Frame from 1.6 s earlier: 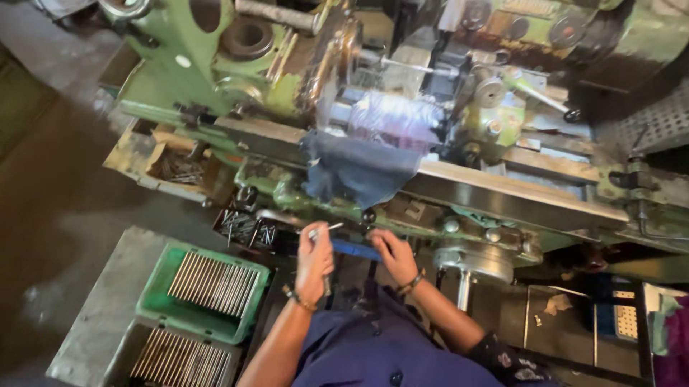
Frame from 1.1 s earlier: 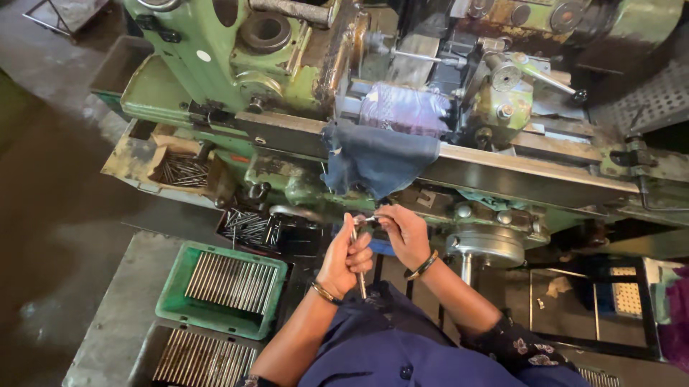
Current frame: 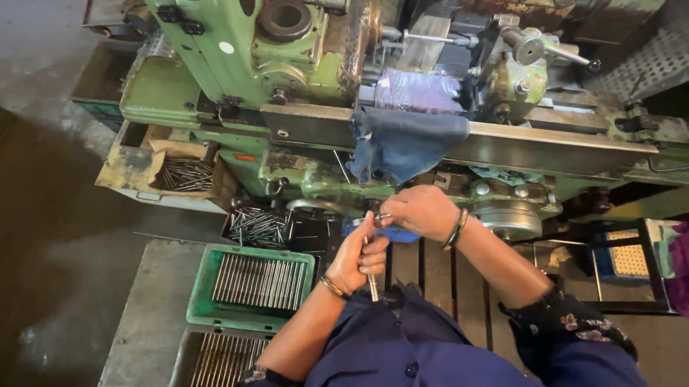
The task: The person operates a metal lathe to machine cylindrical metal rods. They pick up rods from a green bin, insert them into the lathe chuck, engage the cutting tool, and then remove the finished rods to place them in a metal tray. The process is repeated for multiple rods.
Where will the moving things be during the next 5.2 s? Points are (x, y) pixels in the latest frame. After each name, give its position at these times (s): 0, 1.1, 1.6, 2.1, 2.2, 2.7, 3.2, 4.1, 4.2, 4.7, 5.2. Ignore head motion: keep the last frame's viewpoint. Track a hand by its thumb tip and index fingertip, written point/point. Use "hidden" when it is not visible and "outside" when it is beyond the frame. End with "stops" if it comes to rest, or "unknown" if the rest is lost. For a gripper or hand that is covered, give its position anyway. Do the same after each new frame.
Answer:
steel rod: (369, 269) (346, 198) (418, 47) (419, 58) (419, 61) (413, 63) (412, 63) (418, 60) (412, 58) stops
steel rod: (427, 38) (427, 38) (427, 38) (432, 34) (437, 71) (432, 71) (426, 71) (446, 63) (458, 47) (340, 100) (279, 226)
ring-shaped driving dog: (365, 221) (324, 176) (405, 27) (410, 37) (410, 38) (403, 44) (400, 47) (403, 42) (415, 28) (415, 28) hidden
ring-shaped driving dog: (406, 35) (406, 35) (407, 36) (408, 36) hidden hidden hidden hidden hidden hidden (246, 217)
tailstock lever with black knob: (567, 55) (567, 55) (553, 52) (544, 66) (544, 66) (545, 62) (543, 65) (566, 53) stops
left hand: (368, 215)/(384, 228) (344, 181)/(341, 171) (425, 7)/(428, 17) (423, 12)/(423, 22) (424, 18)/(425, 28) (417, 22)/(413, 33) (417, 27)/(415, 32) (426, 28)/(420, 31) (444, 15)/(436, 10) (320, 76)/(312, 70) (259, 208)/(242, 203)
right hand: (389, 222)/(390, 213) (543, 94)/(537, 84) (571, 57)/(571, 55) (562, 76)/(563, 84) (563, 75)/(565, 83) (566, 73)/(567, 81) (562, 78)/(564, 86) (587, 182)/(584, 185) (554, 189)/(553, 192) (483, 188)/(473, 171) (439, 178)/(437, 166)

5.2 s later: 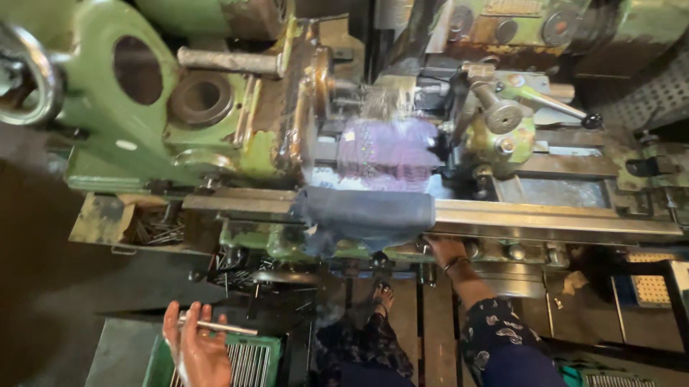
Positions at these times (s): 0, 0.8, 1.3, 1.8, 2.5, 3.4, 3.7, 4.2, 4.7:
steel rod: (221, 327) (302, 320) (307, 366) (287, 359) (272, 345) (222, 328) (265, 375) outside (367, 337)
ring-shaped driving dog: (183, 317) (222, 342) (256, 363) (238, 357) (213, 350) hidden hidden (292, 353) (355, 309)
small square snap gauge: hidden (344, 303) (337, 328) (310, 350) (311, 343) (362, 337) (428, 286) hidden hidden
thin metal key: hidden (351, 333) (346, 359) (314, 386) (310, 382) (368, 353) hidden hidden hidden
left hand: (190, 314)/(172, 306) (249, 312)/(255, 289) (263, 351)/(263, 342) (250, 344)/(257, 333) (208, 334)/(215, 326) (153, 344)/(177, 350) (240, 363)/(220, 364) (290, 347)/(290, 341) (371, 302)/(352, 288)
right hand: (419, 239)/(416, 224) (344, 312)/(346, 297) (338, 334)/(340, 315) (308, 357)/(305, 334) (309, 352)/(308, 329) (363, 334)/(366, 317) (425, 267)/(427, 269) (391, 261)/(388, 269) (378, 285)/(379, 305)

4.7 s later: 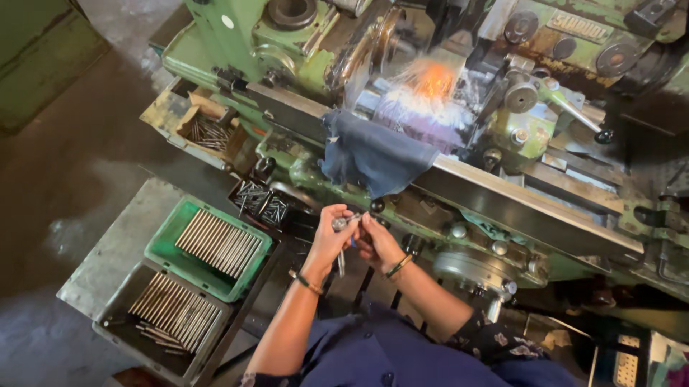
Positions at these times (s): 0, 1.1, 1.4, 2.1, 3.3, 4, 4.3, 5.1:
steel rod: (341, 249) (347, 234) (353, 230) (238, 247) hidden hidden hidden hidden
steel rod: hidden hidden hidden hidden hidden (136, 283) (241, 240) (273, 224)
ring-shaped driving dog: (340, 224) (347, 234) (354, 228) (395, 233) (313, 234) (291, 241) (271, 228) (275, 224)
left hand: (355, 222)/(345, 208) (363, 223)/(354, 233) (369, 221)/(360, 227) (242, 241)/(243, 234) (163, 280)/(164, 278) (138, 274)/(128, 270) (228, 213)/(244, 234) (259, 206)/(284, 223)
right hand: (366, 215)/(360, 230) (376, 225)/(372, 233) (374, 231)/(369, 232) (411, 235)/(408, 239) (328, 236)/(327, 237) (308, 248)/(306, 246) (287, 237)/(288, 233) (295, 235)/(294, 232)

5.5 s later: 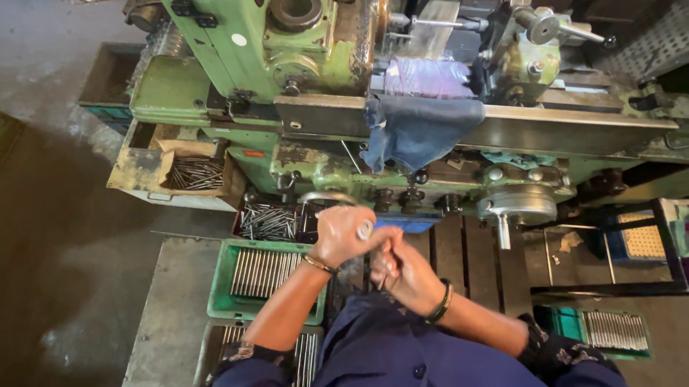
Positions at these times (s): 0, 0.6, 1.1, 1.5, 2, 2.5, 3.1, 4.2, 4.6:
steel rod: (436, 23) (436, 23) (436, 23) (436, 23) (436, 23) (436, 23) (436, 23) (448, 48) (445, 46)
steel rod: (366, 230) (364, 264) (371, 263) (375, 243) (372, 205) (417, 115) (445, 37) (432, 28) (431, 28)
ring-shaped driving dog: (366, 229) (358, 225) (355, 223) (365, 206) (358, 171) (415, 64) (418, 29) stops
thin metal key: (381, 282) (389, 243) (396, 212) (407, 203) (399, 164) (472, 64) hidden hidden hidden
tailstock lever with black knob: (582, 33) (582, 33) (582, 33) (582, 33) (582, 33) (582, 33) (559, 37) (556, 43) (557, 43)
left hand: (388, 228)/(369, 220) (369, 213)/(369, 228) (375, 214)/(368, 220) (381, 201)/(377, 205) (367, 160)/(370, 171) (406, 64)/(406, 78) (445, 19)/(433, 22) (430, 11)/(432, 16) (424, 6)/(426, 15)
right hand: (398, 233)/(389, 250) (391, 233)/(391, 227) (383, 214)/(390, 209) (392, 203)/(397, 203) (385, 160)/(387, 162) (464, 61)/(464, 67) (579, 31)/(585, 40) (579, 54)/(583, 60) (580, 54)/(584, 59)

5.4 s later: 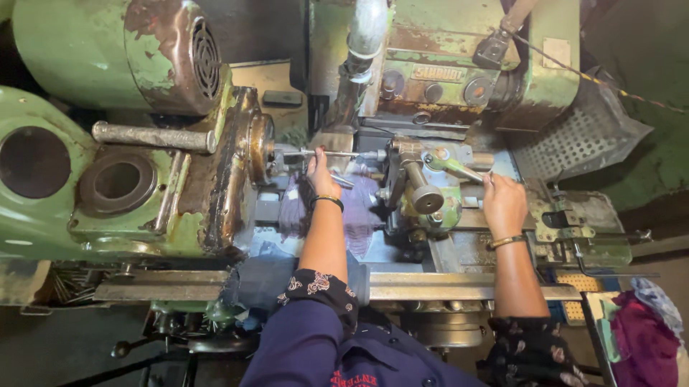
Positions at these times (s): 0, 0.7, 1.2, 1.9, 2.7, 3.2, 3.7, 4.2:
steel rod: (334, 177) (352, 168) (229, 281) outside outside outside outside outside
ring-shaped driving dog: hidden hidden (191, 262) outside outside outside outside hidden
ring-shaped driving dog: (305, 157) (308, 166) (312, 177) hidden hidden hidden hidden hidden
left hand: (316, 137)/(321, 134) (324, 140)/(319, 131) (196, 260)/(191, 237) outside outside/(195, 382) outside outside outside
right hand: (483, 181)/(487, 183) (507, 298)/(506, 286) (484, 294)/(492, 290) (371, 299)/(365, 282) outside outside outside outside

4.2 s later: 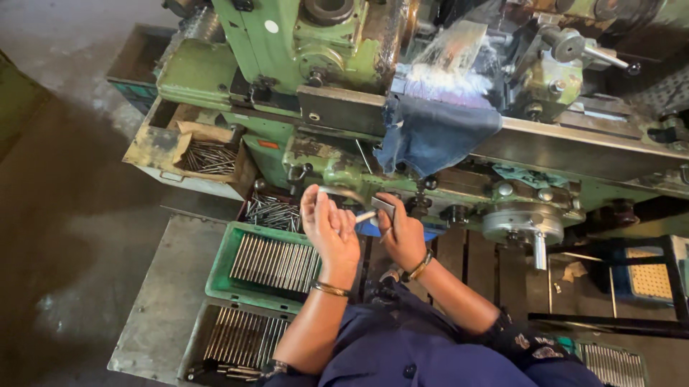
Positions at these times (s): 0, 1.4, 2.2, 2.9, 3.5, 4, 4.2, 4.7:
steel rod: (357, 218) (287, 205) (379, 258) (415, 205) (364, 208) (330, 232) (313, 229) (305, 230)
ring-shaped driving dog: hidden hidden (368, 229) (414, 202) (363, 208) (331, 232) (314, 229) (304, 230)
small square snap gauge: (383, 207) (399, 223) hidden hidden hidden hidden hidden hidden
thin metal key: (384, 234) (403, 238) hidden hidden hidden hidden hidden hidden
left hand: (320, 194)/(317, 188) (237, 195)/(253, 203) (386, 217)/(371, 213) (430, 204)/(424, 195) (383, 201)/(364, 203) (353, 225)/(331, 226) (333, 217)/(316, 223) (320, 219)/(312, 229)
right hand: (380, 212)/(382, 193) (401, 226)/(400, 214) (455, 183)/(459, 192) (417, 188)/(416, 199) (386, 192)/(380, 206) (351, 225)/(349, 241) (340, 222)/(332, 233) (326, 220)/(324, 229)

